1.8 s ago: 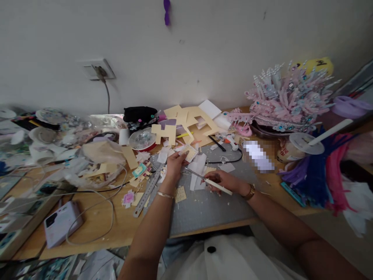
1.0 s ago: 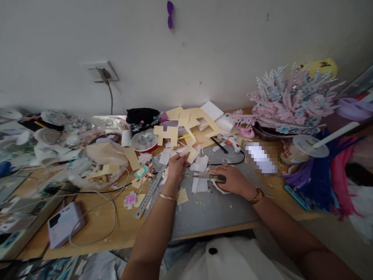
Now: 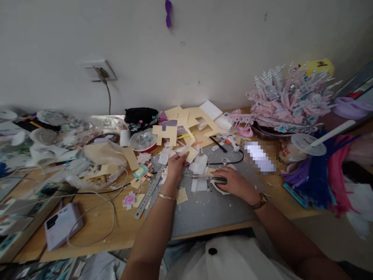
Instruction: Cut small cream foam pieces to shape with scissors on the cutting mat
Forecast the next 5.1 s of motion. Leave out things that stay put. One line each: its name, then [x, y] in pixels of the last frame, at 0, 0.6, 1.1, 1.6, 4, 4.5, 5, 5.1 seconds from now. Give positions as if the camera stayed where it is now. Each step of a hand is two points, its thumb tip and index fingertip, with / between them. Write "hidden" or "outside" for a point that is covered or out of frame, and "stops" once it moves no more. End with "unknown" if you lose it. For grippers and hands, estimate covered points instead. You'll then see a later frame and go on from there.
white-handled scissors: [210, 178] [217, 173] [217, 175] [217, 177] hidden hidden [219, 177] [219, 177]

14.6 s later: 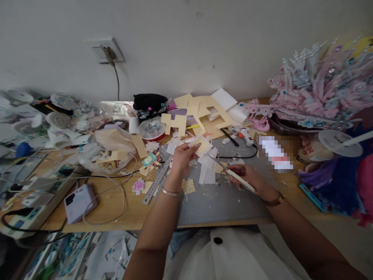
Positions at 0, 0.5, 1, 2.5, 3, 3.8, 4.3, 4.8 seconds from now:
white-handled scissors: [230, 171] [230, 171] [229, 171] [229, 171] [230, 171] [238, 166] [233, 159] [230, 153]
small cream foam piece: [202, 145] [204, 147] [204, 147] [204, 147] [203, 146] [206, 149] [215, 159] [213, 155]
left hand: [203, 145]/[199, 146] [204, 146]/[200, 147] [205, 146]/[201, 147] [204, 146]/[201, 148] [203, 145]/[199, 147] [205, 148]/[203, 149] [219, 162]/[216, 150] [217, 160]/[214, 150]
right hand: [226, 180]/[224, 171] [227, 179]/[224, 170] [227, 178]/[224, 170] [228, 177]/[224, 171] [227, 180]/[224, 171] [236, 177]/[227, 157] [226, 164]/[231, 155] [221, 159]/[227, 151]

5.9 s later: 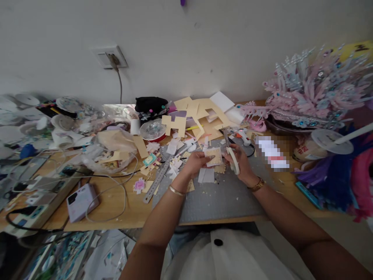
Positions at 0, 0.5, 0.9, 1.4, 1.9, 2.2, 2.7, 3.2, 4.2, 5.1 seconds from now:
white-handled scissors: [230, 152] [225, 161] [224, 163] stops
small cream foam piece: [213, 156] [196, 144] [196, 143] [197, 143] [195, 144] [196, 143] [198, 146] [198, 144] [198, 144] [195, 142]
left hand: [217, 157]/[215, 159] [200, 143]/[199, 144] [197, 142]/[198, 144] [199, 142]/[199, 144] [197, 142]/[197, 144] [198, 142]/[197, 144] [200, 143]/[200, 144] [200, 143]/[200, 144] [201, 143]/[200, 145] [197, 142]/[196, 143]
right hand: [222, 154]/[228, 149] [220, 167]/[221, 168] stops

